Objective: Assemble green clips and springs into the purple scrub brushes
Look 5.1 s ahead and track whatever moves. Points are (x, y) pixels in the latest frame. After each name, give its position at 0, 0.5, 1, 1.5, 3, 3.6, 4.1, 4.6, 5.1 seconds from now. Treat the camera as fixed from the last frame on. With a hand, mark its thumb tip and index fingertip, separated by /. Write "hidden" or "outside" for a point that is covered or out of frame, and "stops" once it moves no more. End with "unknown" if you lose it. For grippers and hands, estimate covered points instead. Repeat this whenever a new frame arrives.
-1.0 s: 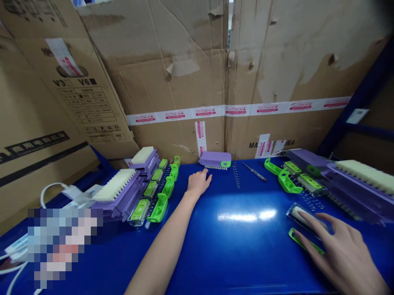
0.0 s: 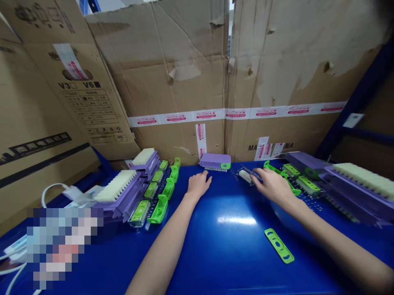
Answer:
flat green plastic plate: (279, 246) (236, 214) (228, 194) (220, 184) hidden (213, 178) (220, 185) (218, 179) (218, 176)
metal coil spring: (235, 175) (235, 175) hidden hidden (236, 188) (230, 180) (233, 177) stops
left hand: (210, 177)/(207, 175) (211, 177)/(207, 174) (234, 195)/(228, 184) (225, 182)/(219, 177) (221, 182)/(219, 177) (212, 172)/(214, 172) (224, 178)/(224, 177) (221, 179)/(221, 171) (221, 174)/(218, 168)
right hand: (252, 178)/(254, 176) (244, 216)/(231, 209) (237, 181)/(233, 179) (237, 184)/(227, 179) (237, 171)/(232, 177) (232, 172)/(232, 174) (230, 172)/(228, 170) (227, 174)/(227, 172) (223, 179)/(224, 174)

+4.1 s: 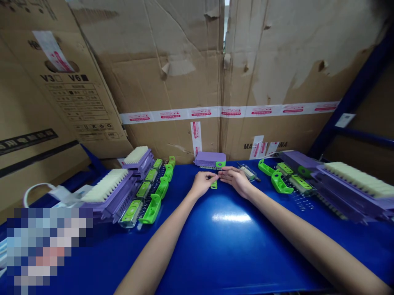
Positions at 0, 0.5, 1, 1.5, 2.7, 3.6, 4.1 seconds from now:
flat green plastic plate: (214, 184) (213, 177) (212, 175) (214, 176) (213, 175) (214, 178) (216, 178)
left hand: (218, 176)/(218, 176) (216, 178)/(215, 170) (215, 173)/(212, 166) (216, 173)/(214, 167) (216, 178)/(214, 167) (216, 179)/(217, 169) (218, 179)/(218, 170)
right hand: (224, 171)/(223, 169) (221, 173)/(221, 170) (217, 178)/(218, 173) (218, 177)/(219, 172) (218, 178)/(218, 174) stops

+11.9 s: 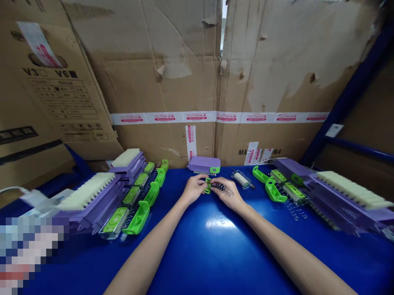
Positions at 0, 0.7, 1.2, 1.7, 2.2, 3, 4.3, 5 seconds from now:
metal coil spring: (222, 188) (221, 187) (220, 184) (220, 186) (221, 193) (218, 181) (208, 170) (208, 170)
left hand: (211, 184)/(209, 177) (212, 185)/(212, 178) (213, 185)/(212, 177) (212, 190)/(214, 178) (213, 190)/(214, 178) (215, 193)/(208, 180) (210, 186)/(205, 181) (207, 180)/(189, 163)
right hand: (212, 187)/(209, 183) (211, 187)/(211, 185) (211, 187)/(208, 183) (212, 188)/(212, 184) (211, 187)/(213, 182) (214, 184)/(212, 179) (219, 184)/(217, 187) (219, 185)/(217, 179)

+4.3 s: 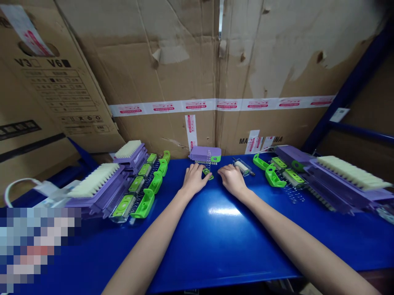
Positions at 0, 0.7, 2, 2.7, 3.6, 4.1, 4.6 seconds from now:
flat green plastic plate: (208, 174) (209, 175) hidden hidden (190, 166) (192, 160) (190, 160)
metal coil spring: (209, 159) (209, 159) (192, 162) (194, 162) (197, 163) (197, 158) (196, 158)
purple scrub brush: (205, 154) (205, 154) (205, 154) (205, 154) (217, 156) stops
left hand: (210, 174)/(206, 169) (208, 168)/(189, 152) (188, 166)/(190, 165) (186, 165)/(188, 161) (193, 167)/(189, 153) (194, 161)/(186, 155) (192, 160)/(187, 157)
right hand: (220, 172)/(218, 175) (220, 173)/(217, 167) (220, 174)/(214, 167) (220, 175)/(214, 168) (220, 171)/(216, 156) (220, 173)/(213, 160) (217, 170)/(213, 155)

